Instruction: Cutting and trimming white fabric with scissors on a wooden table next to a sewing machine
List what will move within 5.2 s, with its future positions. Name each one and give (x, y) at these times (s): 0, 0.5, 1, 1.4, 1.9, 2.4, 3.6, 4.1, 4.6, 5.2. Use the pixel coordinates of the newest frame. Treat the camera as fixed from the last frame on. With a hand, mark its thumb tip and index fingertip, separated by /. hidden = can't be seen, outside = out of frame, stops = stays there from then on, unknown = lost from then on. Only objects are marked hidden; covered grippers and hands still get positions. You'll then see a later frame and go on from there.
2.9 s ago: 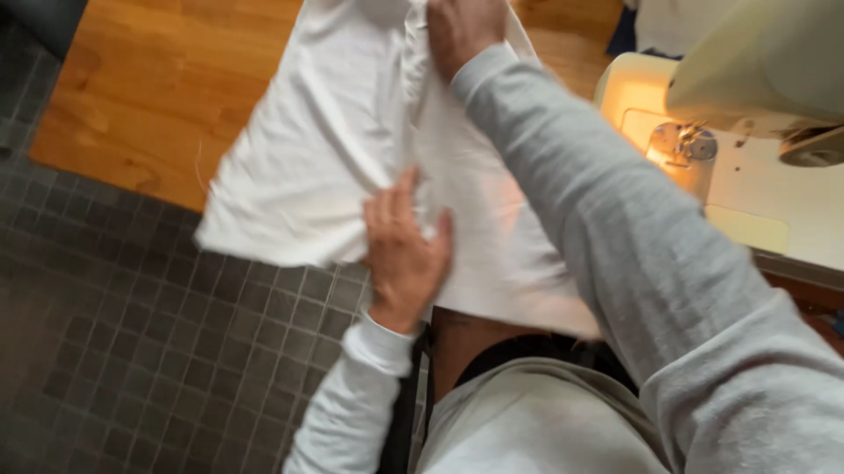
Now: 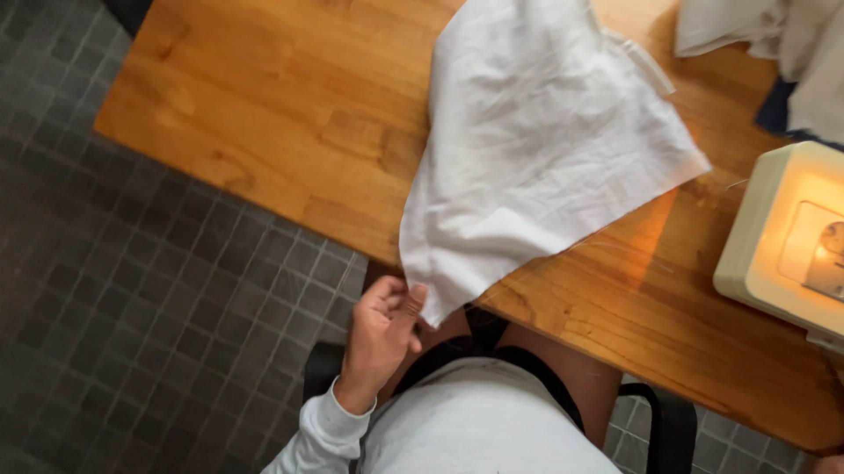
large white sewn fabric piece: (541, 151) (536, 160) (531, 165) (531, 163) (531, 167) (532, 174) (532, 177) (528, 181) stops
blue-handled scissors: hidden hidden (686, 439) (486, 382) (449, 364) (446, 364) (441, 364) (438, 366) (436, 362) (435, 356)
left hand: (422, 288)/(421, 297) (433, 318)/(437, 330) (432, 319)/(439, 330) (429, 327)/(426, 336) (426, 330)/(427, 337) (426, 331)/(426, 343) (424, 331)/(421, 348) (424, 340)/(422, 356) (423, 344)/(419, 360) (418, 324)/(420, 331)

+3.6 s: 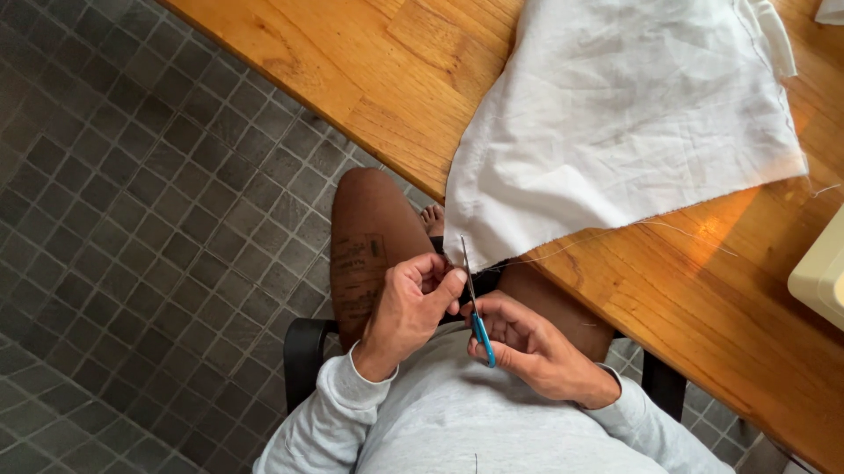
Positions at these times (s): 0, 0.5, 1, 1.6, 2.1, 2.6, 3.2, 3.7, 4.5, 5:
large white sewn fabric piece: (630, 121) (627, 124) (625, 126) (623, 128) (623, 132) stops
blue-handled scissors: (475, 309) (473, 310) (470, 306) (469, 300) (469, 301) (472, 300) (470, 300) (469, 298) (468, 292) (471, 288)
left hand: (463, 272)/(454, 289) (463, 280)/(455, 298) (460, 284)/(451, 301) (458, 263)/(457, 272) (460, 273)/(457, 284) (467, 278)/(456, 293) (462, 252)/(458, 258) (460, 252)/(459, 258) (462, 261)/(452, 275) (466, 272)/(457, 283)
right hand: (478, 348)/(462, 313) (475, 349)/(458, 314) (478, 346)/(460, 310) (475, 338)/(458, 303) (476, 341)/(458, 305) (475, 340)/(458, 303) (477, 338)/(462, 302) (475, 337)/(459, 304) (473, 333)/(458, 293) (474, 330)/(460, 291)

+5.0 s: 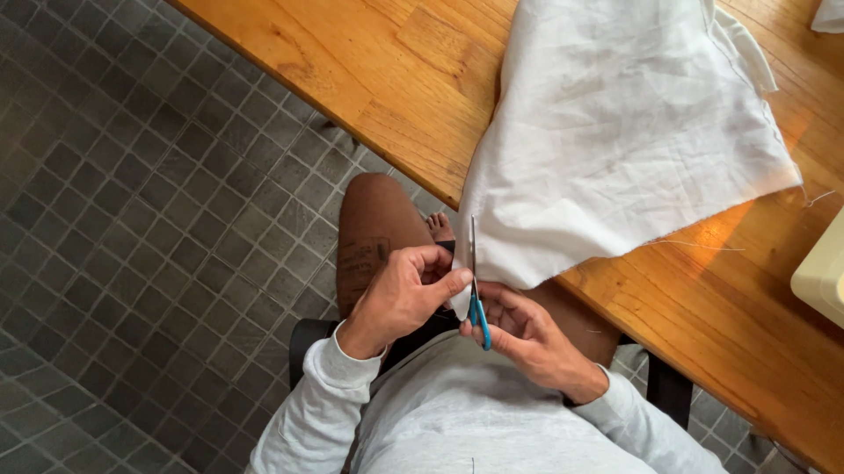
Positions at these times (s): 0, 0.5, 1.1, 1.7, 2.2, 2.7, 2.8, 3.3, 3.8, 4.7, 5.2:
large white sewn fabric piece: (622, 141) (625, 137) (659, 103) (640, 119) (658, 100) (630, 98) (633, 107) (672, 54) (667, 71) (660, 86) (649, 94)
blue-handled scissors: (475, 290) (674, 171) (704, 131) (745, 31) (780, 70) (802, 66) (792, 70) (740, 164) (518, 255) (493, 215) (487, 198)
left hand: (470, 273)/(461, 284) (474, 207)/(465, 242) (557, 56)/outside outside/(554, 65) outside outside outside outside (486, 177)/(477, 167) (475, 184)/(457, 168) (468, 187)/(448, 169)
right hand: (478, 331)/(463, 293) (647, 206)/(676, 158) (667, 195)/(716, 136) (688, 87)/(750, 41) (711, 104)/(797, 56) (737, 118)/(815, 68) (740, 114)/(823, 58) (666, 189)/(712, 158) (513, 311)/(501, 263) (496, 256)/(464, 241) (491, 241)/(456, 225)

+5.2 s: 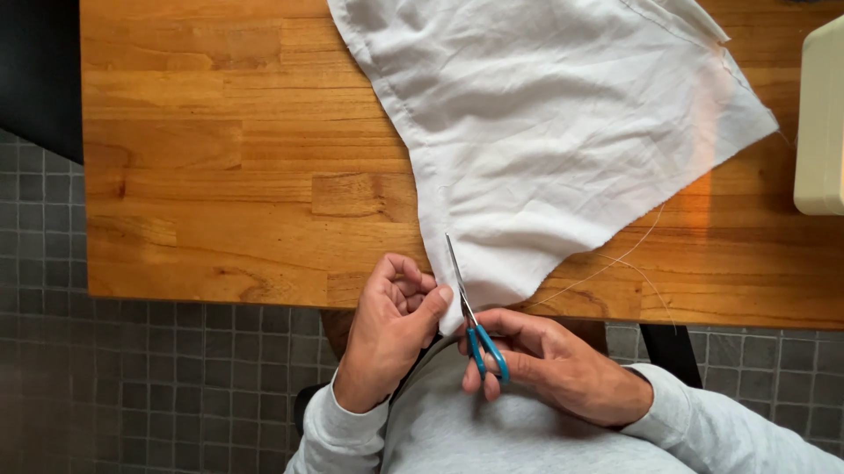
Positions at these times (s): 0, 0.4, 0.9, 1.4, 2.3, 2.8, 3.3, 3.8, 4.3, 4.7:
large white sewn fabric piece: (543, 125) (542, 125) (541, 127) (535, 127) (544, 116) (544, 118) (543, 122) (543, 119) (552, 114) (554, 111)
blue-handled scissors: (466, 304) (464, 302) (463, 309) (460, 306) (468, 308) (463, 303) (460, 299) (462, 291) (462, 287) (464, 271)
left hand: (445, 287)/(419, 282) (445, 289)/(425, 271) (445, 289)/(424, 269) (444, 269)/(441, 266) (445, 266)/(442, 273) (447, 274)/(454, 270) (447, 274)/(456, 273) (451, 281)/(452, 287) stops
right hand: (491, 354)/(455, 338) (488, 353)/(453, 336) (483, 364)/(455, 342) (479, 363)/(449, 334) (494, 363)/(457, 335) (485, 354)/(450, 331) (479, 353)/(449, 325) (484, 346)/(450, 321) (482, 339)/(450, 316) (485, 324)/(452, 312)

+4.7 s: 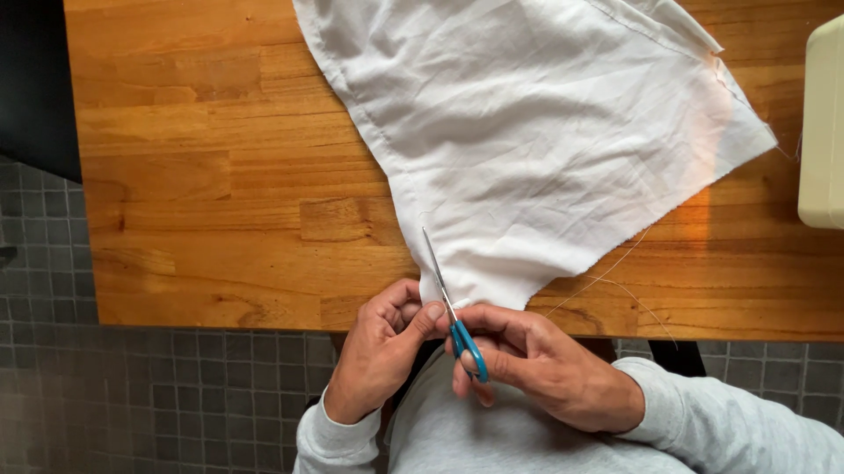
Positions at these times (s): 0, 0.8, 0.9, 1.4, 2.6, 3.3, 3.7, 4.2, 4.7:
large white sewn fabric piece: (534, 132) (514, 133) (514, 130) (498, 134) (486, 137) (488, 141) (485, 150) (481, 154) (469, 168)
blue-handled scissors: (447, 302) (439, 285) (440, 281) (438, 270) (430, 266) (422, 269) (413, 269) (400, 265) (391, 263)
left hand: (441, 306)/(443, 312) (443, 310)/(448, 311) (446, 310)/(448, 312) (444, 311)/(447, 315) (445, 328)/(443, 334) (446, 338)/(440, 347) (443, 346)/(447, 346) (442, 353)/(443, 351) (440, 359)/(435, 366)
right hand: (466, 359)/(437, 342) (458, 339)/(430, 323) (461, 334)/(431, 316) (466, 317)/(438, 295) (453, 310)/(429, 295) (446, 310)/(422, 293) (439, 309)/(418, 296) (428, 306)/(406, 291) (419, 300)/(398, 289)

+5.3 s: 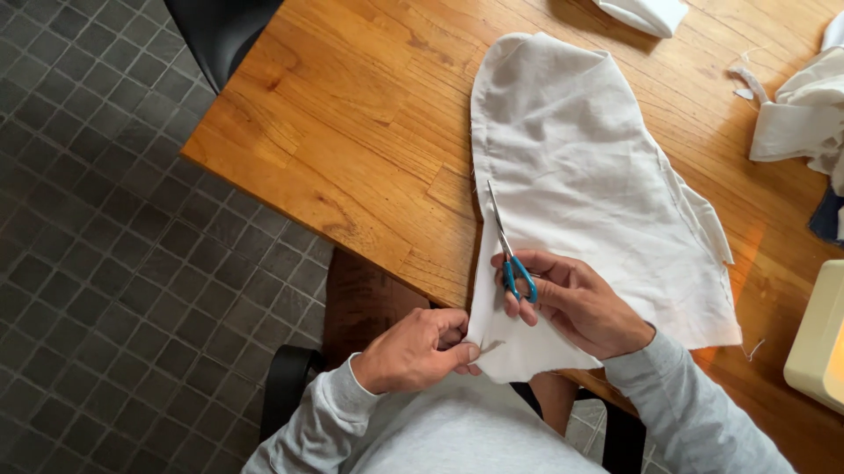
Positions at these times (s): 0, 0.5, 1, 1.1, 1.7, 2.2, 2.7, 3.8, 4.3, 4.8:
large white sewn fabric piece: (587, 211) (582, 256) (591, 257) (590, 254) (586, 249) (582, 244) (578, 242) (579, 248) stops
blue-handled scissors: (504, 242) (505, 301) (500, 307) (503, 304) (497, 288) (488, 283) (487, 276) (485, 261) (486, 251) (481, 250)
left hand: (479, 350)/(459, 354) (454, 369)/(452, 369) (480, 277)/(479, 264) (485, 274)/(485, 274) (481, 270)/(474, 272) (480, 260)/(476, 272) (479, 265)/(473, 283) (478, 270)/(472, 283) (478, 275)/(473, 288) (471, 282)/(461, 295)
right hand: (523, 281)/(492, 264) (524, 346)/(492, 324) (522, 356)/(487, 334) (522, 353)/(487, 333) (514, 333)/(481, 314) (502, 330)/(474, 314) (501, 320)/(472, 303) (496, 299)/(467, 284) (497, 288)/(470, 279) (498, 291)/(468, 277)

